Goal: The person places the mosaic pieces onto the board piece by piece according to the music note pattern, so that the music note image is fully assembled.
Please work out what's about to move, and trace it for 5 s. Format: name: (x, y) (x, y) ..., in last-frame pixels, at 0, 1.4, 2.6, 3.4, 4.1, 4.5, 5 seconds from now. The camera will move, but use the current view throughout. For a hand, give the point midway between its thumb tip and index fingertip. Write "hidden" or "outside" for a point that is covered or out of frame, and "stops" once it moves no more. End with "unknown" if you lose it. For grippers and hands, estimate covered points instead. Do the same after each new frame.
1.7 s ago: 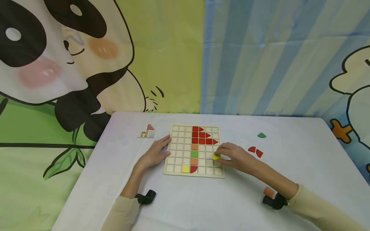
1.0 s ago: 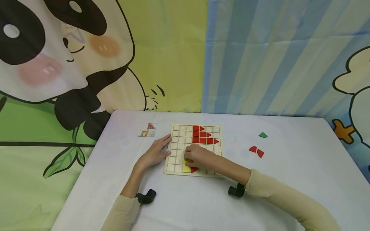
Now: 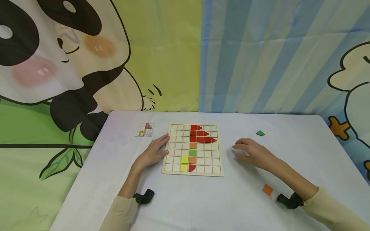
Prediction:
red quarter-circle tile: hidden (258, 150) (220, 150) (187, 147) (185, 153) stops
right hand: (234, 154) (255, 154) (216, 154) (184, 150) (181, 155) (183, 154) (232, 140)

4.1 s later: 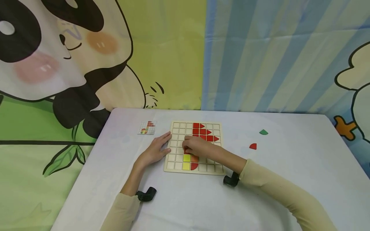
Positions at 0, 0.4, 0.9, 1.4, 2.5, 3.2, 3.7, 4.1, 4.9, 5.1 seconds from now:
red quarter-circle tile: (253, 146) (253, 146) (253, 146) (253, 146) (194, 151) (179, 152) stops
right hand: (183, 153) (185, 153) (235, 139) (258, 146) (195, 153) (179, 155) (184, 158) (193, 157) (249, 161) (256, 169)

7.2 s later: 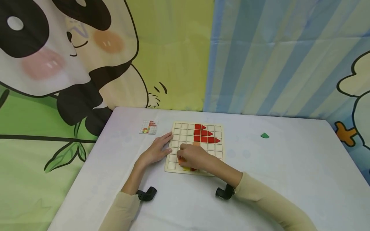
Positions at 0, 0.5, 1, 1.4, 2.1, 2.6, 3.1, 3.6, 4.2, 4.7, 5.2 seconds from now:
green quarter-circle tile: (265, 135) (265, 135) (265, 135) (265, 135) (265, 136) (263, 136) (239, 141) (179, 165) stops
right hand: (179, 163) (177, 164) (177, 163) (204, 151) (263, 137) (263, 139) (238, 146) (179, 170) (179, 172) (179, 171) (182, 172)

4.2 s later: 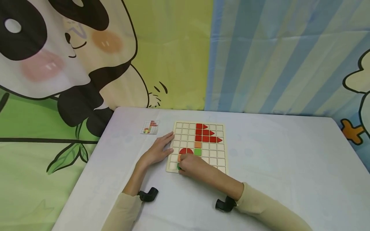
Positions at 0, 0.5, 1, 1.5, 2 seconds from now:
right hand: (181, 172) (180, 171) (183, 173) (182, 170) (184, 164)

